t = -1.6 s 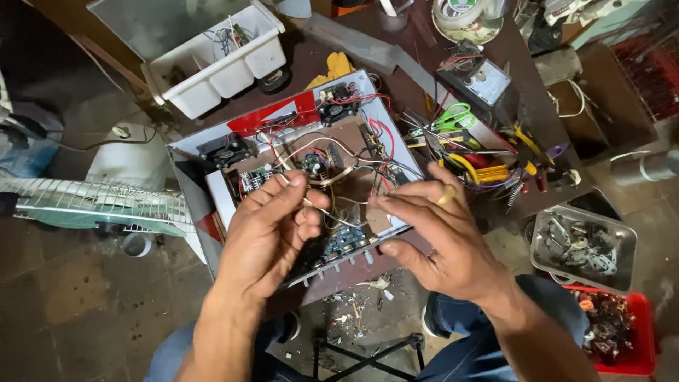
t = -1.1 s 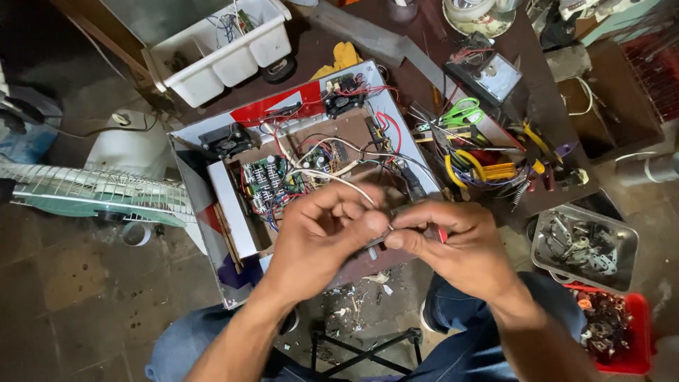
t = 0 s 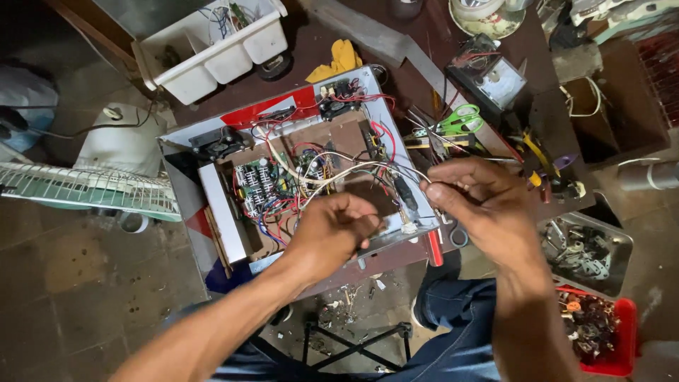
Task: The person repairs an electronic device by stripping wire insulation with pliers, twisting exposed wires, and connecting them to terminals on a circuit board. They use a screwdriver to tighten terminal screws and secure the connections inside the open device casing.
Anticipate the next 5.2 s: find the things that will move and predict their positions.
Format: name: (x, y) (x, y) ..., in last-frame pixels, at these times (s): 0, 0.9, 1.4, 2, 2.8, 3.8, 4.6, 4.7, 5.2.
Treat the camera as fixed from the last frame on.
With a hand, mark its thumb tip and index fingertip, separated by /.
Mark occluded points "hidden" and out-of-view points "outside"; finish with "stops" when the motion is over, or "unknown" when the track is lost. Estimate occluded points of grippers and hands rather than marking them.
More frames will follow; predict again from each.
white wire: (366, 164) (367, 181) (368, 184) (367, 211) (376, 188) (370, 171) stops
left hand: (373, 224)/(376, 223) (399, 216)/(389, 203) (396, 210)/(389, 200) (394, 215)/(396, 211) (412, 214)/(399, 214) (409, 219)/(407, 218) (399, 208)/(397, 215) (395, 215)/(393, 219) (401, 208)/(398, 222)
right hand: (428, 192)/(433, 174) (419, 201)/(419, 172) (417, 196)/(416, 178) (416, 223)/(418, 208) (428, 190)/(431, 182) (426, 164)/(426, 163) stops

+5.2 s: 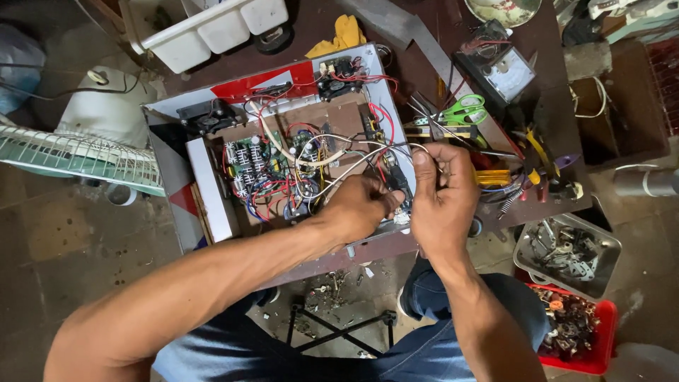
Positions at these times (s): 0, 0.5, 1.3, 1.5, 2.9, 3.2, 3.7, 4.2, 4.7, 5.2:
white wire: (368, 156) (370, 156) (367, 145) (369, 144) (377, 149) (383, 150) (396, 151) (390, 156) (363, 171) (357, 182)
thin red and black wires: (377, 170) (378, 171) (358, 182) (359, 174) (368, 170) (368, 172) (368, 172) (370, 175) (372, 167) (369, 169)
left hand: (396, 196)/(392, 210) (398, 202)/(389, 214) (371, 204)/(367, 220) (367, 191)/(365, 202) (374, 196)/(376, 202) (378, 196)/(378, 206) (377, 198)/(376, 209) (382, 200)/(378, 206) (382, 203)/(384, 199) (382, 214)/(380, 199)
right hand: (425, 153)/(426, 152) (427, 153)/(427, 152) (420, 149)/(424, 149) (429, 150)/(432, 147) (430, 165)/(432, 154) (436, 168)/(437, 157) (461, 161)/(465, 147) (437, 181)/(441, 167) (404, 193)/(407, 177) (391, 200)/(393, 187)

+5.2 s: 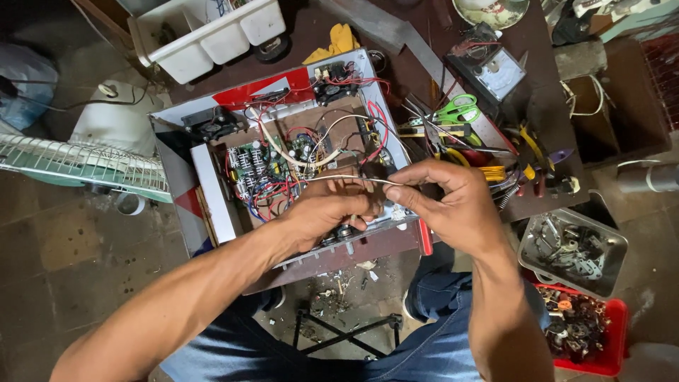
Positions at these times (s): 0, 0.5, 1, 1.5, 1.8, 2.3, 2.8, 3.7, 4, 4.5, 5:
white wire: (352, 177) (357, 173) (365, 174) (388, 209) (394, 218) (338, 183) (316, 172) (358, 238) (395, 257) (356, 201) (366, 212)
yellow lighter: (491, 173) (491, 173) (491, 173) (491, 173) (491, 173) (491, 173) (491, 173) (491, 173) (491, 173) (478, 172) (431, 222)
left hand: (378, 209)/(377, 195) (368, 210)/(377, 200) (365, 210)/(373, 199) (397, 232)/(397, 197) (384, 225)/(383, 216) (325, 200)/(325, 193) (303, 188)/(305, 182) (343, 242)/(353, 234) (387, 265)/(387, 256) (345, 210)/(350, 208) (359, 218)/(366, 213)
right hand: (386, 194)/(388, 181) (405, 186)/(398, 174) (422, 190)/(410, 175) (397, 219)/(393, 209) (404, 222)/(403, 216) (590, 150)/(596, 144) (481, 127)/(480, 111) (529, 200)/(517, 205) (451, 236)/(447, 235) (476, 197)/(476, 165) (421, 231)/(449, 170)

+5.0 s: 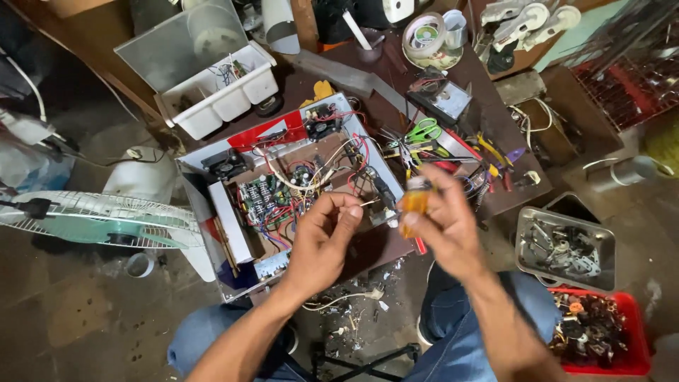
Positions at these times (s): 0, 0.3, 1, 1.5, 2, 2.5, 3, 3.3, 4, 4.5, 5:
white wire: (361, 205) (372, 213) (382, 221) (385, 222) (385, 223) (384, 223) (397, 236) (399, 243) (368, 225) (389, 239) (371, 239)
yellow lighter: (414, 207) (402, 239) (406, 243) (409, 244) (409, 244) (408, 244) (426, 255) (416, 261) (463, 264) (432, 269) (485, 238)
left hand: (356, 210)/(360, 207) (362, 217)/(370, 213) (371, 229)/(377, 223) (374, 229)/(380, 225) (374, 228)/(380, 224) (374, 229)/(378, 226) (389, 244)/(381, 245) (394, 251)/(383, 256) (358, 234)/(362, 240) (382, 247)/(381, 249) (361, 248)/(367, 257)
right hand: (407, 217)/(421, 167) (398, 240)/(387, 208) (401, 243)/(398, 219) (404, 243)/(401, 220) (403, 243)/(399, 220) (403, 245)/(397, 219) (414, 234)/(409, 229) (406, 241)/(407, 239) (438, 267)/(442, 270) (401, 243)/(400, 223) (476, 215)/(472, 215)

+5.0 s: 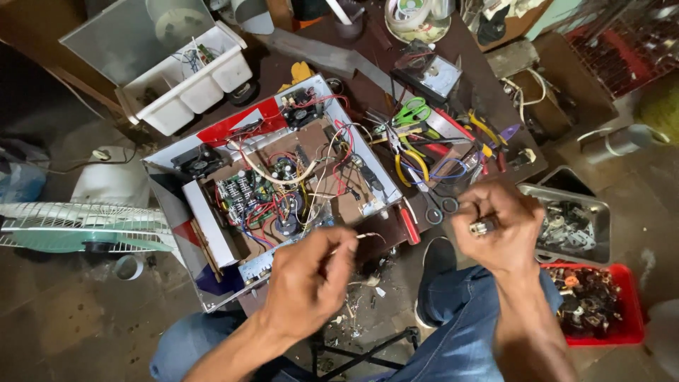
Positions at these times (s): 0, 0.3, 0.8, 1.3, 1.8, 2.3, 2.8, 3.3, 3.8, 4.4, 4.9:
white wire: (359, 237) (363, 222) (344, 207) (313, 216) (317, 227) (323, 229) (329, 233) (362, 254) (374, 271) (387, 283) (388, 278)
yellow lighter: (483, 226) (457, 187) (448, 168) (455, 170) stops
green-handled scissors: (408, 114) (408, 114) (408, 114) (408, 114) (406, 117) (415, 115) (460, 147) (416, 335) (407, 316) (419, 321) (443, 298)
left hand: (348, 248)/(355, 256) (358, 237)/(361, 226) (336, 216)/(342, 222) (332, 206)/(336, 207) (339, 220)/(344, 223) (344, 217)/(351, 218) (350, 226)/(355, 227) (375, 254)/(379, 244) (389, 274)/(394, 258) (405, 284)/(408, 281) (406, 286)/(408, 279)
right hand: (472, 201)/(468, 201) (437, 186)/(449, 174) (439, 177)/(438, 152) (438, 126)/(430, 125) (441, 125)/(431, 116) (446, 123)/(440, 118) (470, 163)/(471, 149) (427, 362)/(409, 312) (409, 342)/(399, 298) (422, 348)/(412, 312) (434, 318)/(440, 296)

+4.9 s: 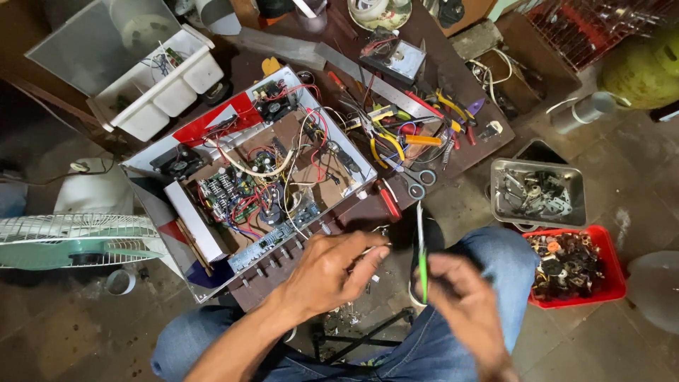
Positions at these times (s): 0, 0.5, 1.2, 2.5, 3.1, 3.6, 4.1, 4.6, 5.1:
white wire: (368, 249) (350, 219) (332, 223) (365, 222) (356, 224) (348, 228) (367, 233) (346, 230) (351, 233)
green-handled scissors: (422, 263) (406, 133) (404, 126) stops
left hand: (385, 253)/(387, 249) (341, 229)/(346, 227) (354, 220)/(354, 211) (356, 223)/(345, 245) (357, 226)/(360, 227) (359, 225)/(363, 228) (360, 230)/(361, 241) (361, 232)/(362, 228) (363, 233)/(366, 230)
right hand: (419, 286)/(423, 266) (415, 153)/(412, 148) (365, 211)/(360, 205) (367, 213)/(363, 201) (368, 219)/(366, 213) (371, 219)/(369, 214) (370, 228)/(366, 215) (367, 222)/(366, 219) (373, 214)/(383, 222)

